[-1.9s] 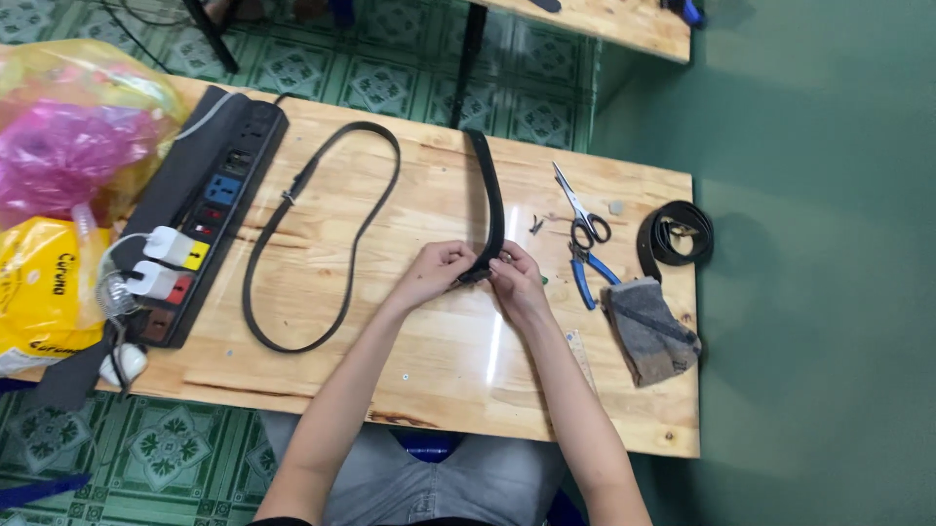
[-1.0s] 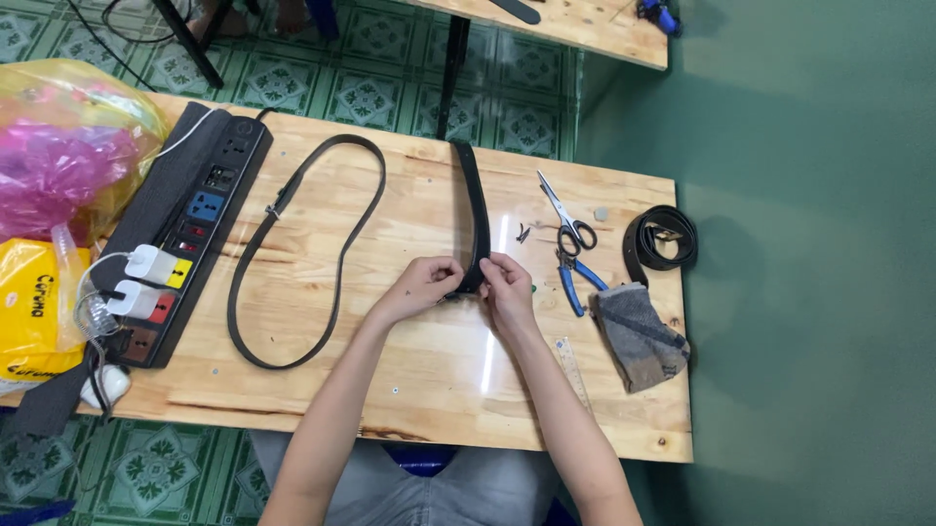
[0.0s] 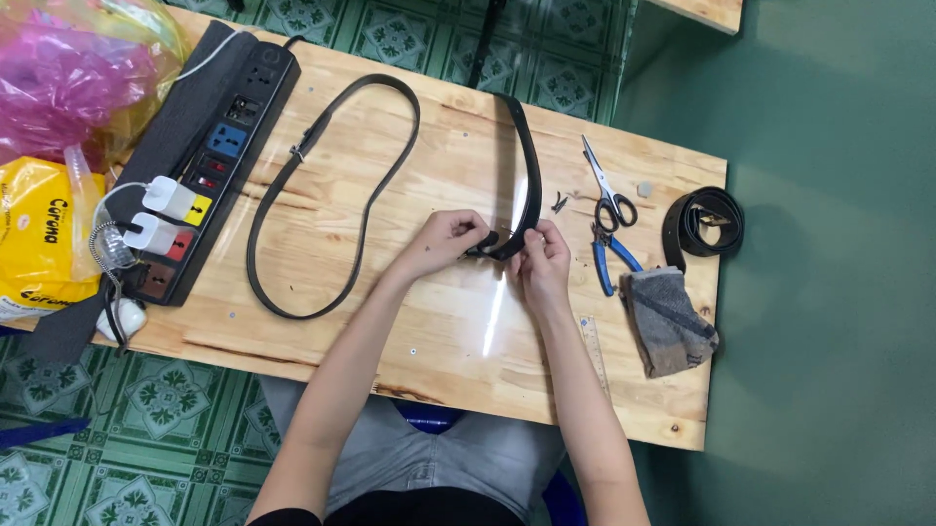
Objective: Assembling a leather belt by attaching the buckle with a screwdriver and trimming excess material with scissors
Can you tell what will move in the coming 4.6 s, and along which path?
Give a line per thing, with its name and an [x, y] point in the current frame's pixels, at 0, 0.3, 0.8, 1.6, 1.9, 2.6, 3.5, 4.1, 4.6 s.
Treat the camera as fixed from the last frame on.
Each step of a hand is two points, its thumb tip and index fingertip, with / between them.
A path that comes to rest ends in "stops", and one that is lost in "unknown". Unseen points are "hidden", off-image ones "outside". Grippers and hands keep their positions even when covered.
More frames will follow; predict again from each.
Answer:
wide black leather belt strap: [532, 168] [531, 170] [523, 168] [523, 175] [522, 176] [519, 177] [505, 170] [460, 182] [488, 170]
metal belt buckle with black tab: [481, 245] [468, 236] [491, 245] [499, 273] [496, 274] [497, 277] [468, 332] [454, 341] [464, 319]
left hand: [486, 231]/[490, 235] [483, 209]/[489, 214] [498, 224]/[506, 229] [496, 249]/[503, 238] [493, 255]/[497, 248] [467, 215]/[465, 207] [575, 235]/[576, 226] [607, 254]/[609, 251] [622, 210]/[621, 211]
right hand: [528, 232]/[525, 227] [531, 233]/[527, 220] [495, 246]/[525, 228] [495, 263]/[509, 244] [491, 264]/[499, 250] [494, 269]/[501, 257] [453, 326]/[469, 313] [441, 318]/[439, 290] [459, 293]/[458, 270]

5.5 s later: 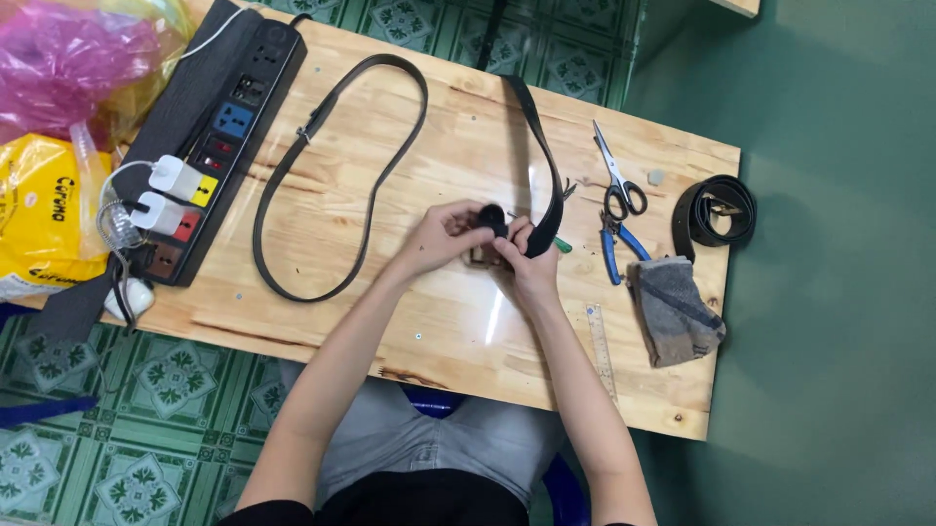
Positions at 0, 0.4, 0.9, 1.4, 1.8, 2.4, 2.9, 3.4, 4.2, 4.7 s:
wide black leather belt strap: [547, 153] [527, 160] [514, 163] stops
metal belt buckle with black tab: [488, 238] [450, 197] [431, 187] [428, 188] [425, 185] [422, 181] [421, 178] [418, 177] [423, 179] [408, 174]
left hand: [491, 234]/[495, 214] [444, 185]/[443, 155] [430, 188]/[416, 147] [426, 200]/[421, 155] [420, 196]/[418, 159] [417, 195]/[431, 181] [417, 190]/[428, 177] [424, 187]/[429, 172] [422, 194]/[430, 175] [412, 178]/[416, 164]
right hand: [496, 236]/[524, 254] [476, 250]/[498, 264] [481, 249]/[485, 253] [476, 249]/[480, 248] [479, 246]/[483, 244] [479, 246]/[486, 243] [476, 246]/[484, 242] [480, 243]/[485, 241] [478, 245]/[483, 243] [524, 232]/[495, 228]

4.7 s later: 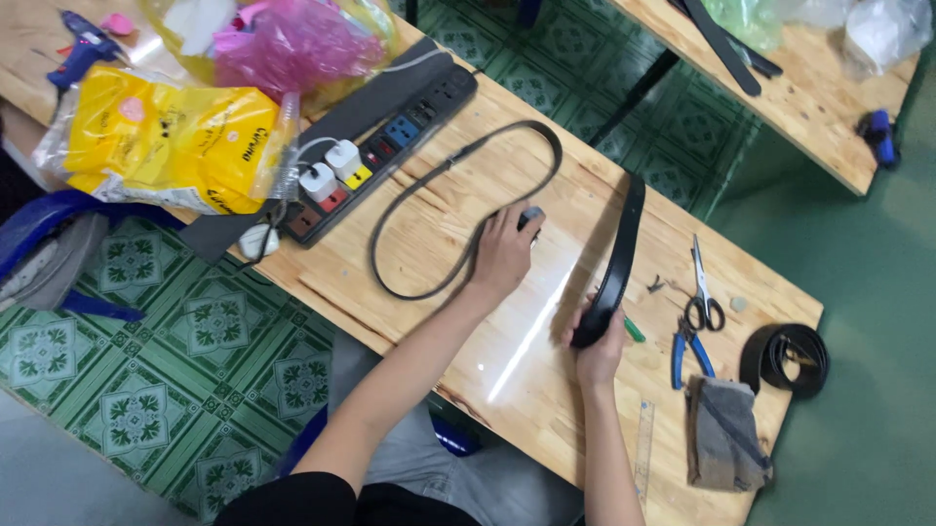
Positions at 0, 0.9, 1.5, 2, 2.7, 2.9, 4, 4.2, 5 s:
wide black leather belt strap: [624, 245] [629, 236] [625, 232] [593, 212] [591, 214] [592, 215] [607, 218] [609, 219] [619, 223]
small green-handled screwdriver: [629, 324] [625, 311] [626, 313] [617, 328] [598, 321] [597, 320] [591, 314] stops
left hand: [535, 228]/[543, 217] [586, 304]/[592, 288] [589, 300]/[590, 282] [587, 282]/[573, 272] [588, 287]/[577, 281] [584, 285]/[573, 282] [583, 291]/[577, 288] [581, 295]/[575, 288] [586, 296]/[583, 290]
right hand: [619, 309]/[591, 296] [630, 306]/[626, 302] [627, 312]/[632, 301] [613, 320]/[621, 306] [599, 316]/[598, 304] [596, 315]/[598, 300] [592, 313]/[592, 299] [588, 314]/[589, 301] [581, 309]/[588, 304]

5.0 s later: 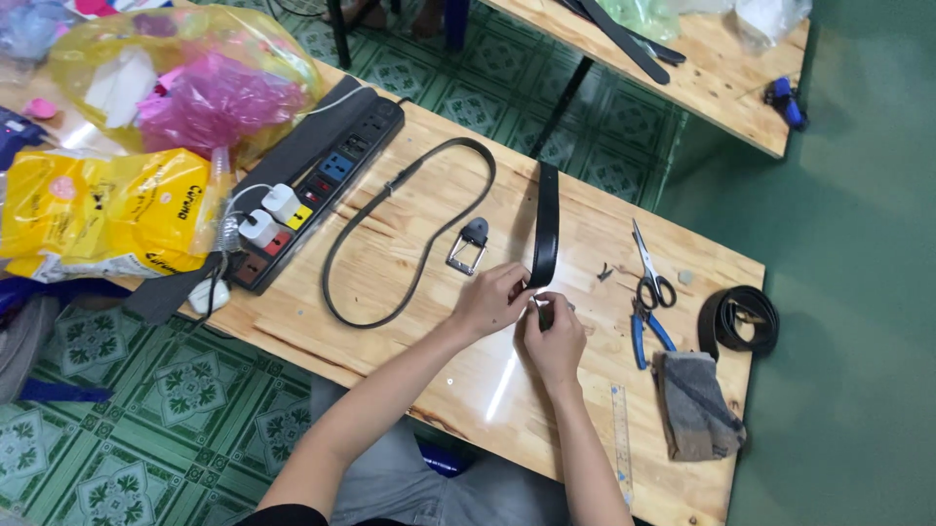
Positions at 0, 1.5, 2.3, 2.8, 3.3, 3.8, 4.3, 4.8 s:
wide black leather belt strap: [547, 219] [529, 213] [539, 215] stops
left hand: [530, 293]/[526, 287] [524, 275]/[522, 267] [531, 285]/[527, 279] [532, 283]/[529, 280] [529, 279]/[525, 277] stops

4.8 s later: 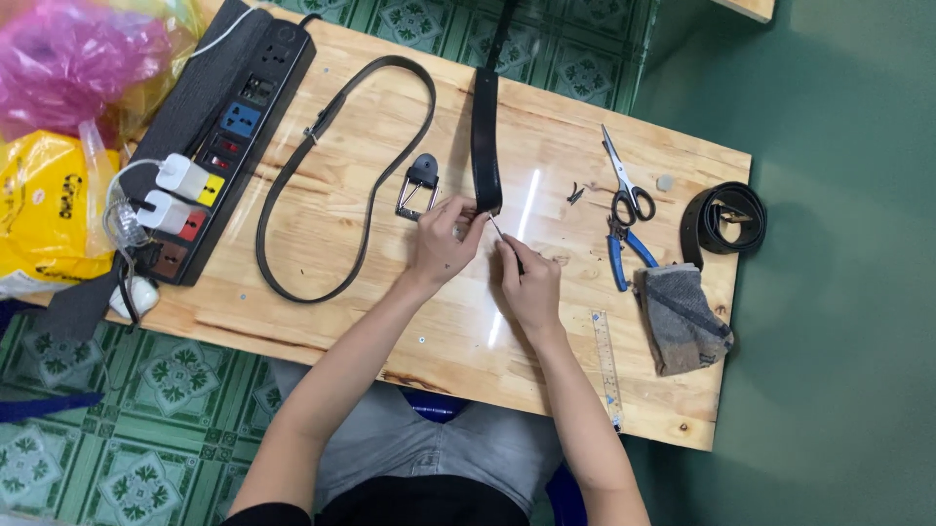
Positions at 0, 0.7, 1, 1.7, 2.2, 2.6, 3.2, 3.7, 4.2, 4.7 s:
small green-handled screwdriver: [506, 243] [515, 238] [526, 240] [517, 254] [522, 251] [525, 251] [524, 254] [523, 252] [523, 256] [521, 260]
left hand: [487, 212]/[478, 212] [475, 207]/[471, 198] [485, 212]/[482, 204] [492, 221]/[489, 213] [494, 224]/[489, 215] [493, 230]/[490, 179] [499, 232]/[494, 181] [503, 237]/[499, 195] [505, 241]/[480, 206] [511, 239]/[516, 220]
right hand: [501, 243]/[498, 238] [518, 242]/[513, 248] [519, 238]/[530, 246] [509, 241]/[506, 238] [508, 236]/[509, 228] [509, 236]/[508, 227] [497, 248]/[510, 232] [494, 245]/[509, 227] [507, 249]/[505, 240] [498, 252]/[495, 245]

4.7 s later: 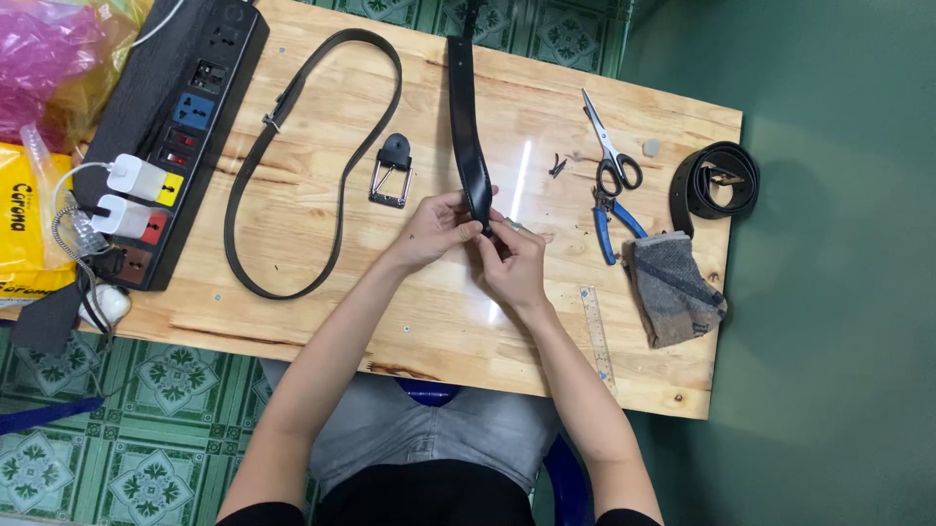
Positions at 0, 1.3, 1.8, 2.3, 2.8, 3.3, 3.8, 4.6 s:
wide black leather belt strap: [464, 124] [423, 128] [435, 129] [435, 129] [431, 130] [433, 131] [441, 131] [461, 123]
small green-handled screwdriver: [502, 241] [497, 227] [499, 227] [507, 221] [507, 219] [504, 222] [513, 222] [505, 219]
left hand: [488, 220]/[493, 199] [481, 224]/[475, 198] [485, 234]/[478, 218] [483, 222]/[486, 190] [477, 220]/[481, 191] stops
right hand: [477, 234]/[473, 227] [477, 229]/[476, 214] [485, 226]/[483, 228] [515, 209]/[512, 214] [524, 232]/[522, 256] [532, 204]/[609, 184] [506, 217]/[511, 197] [486, 225]/[492, 226]

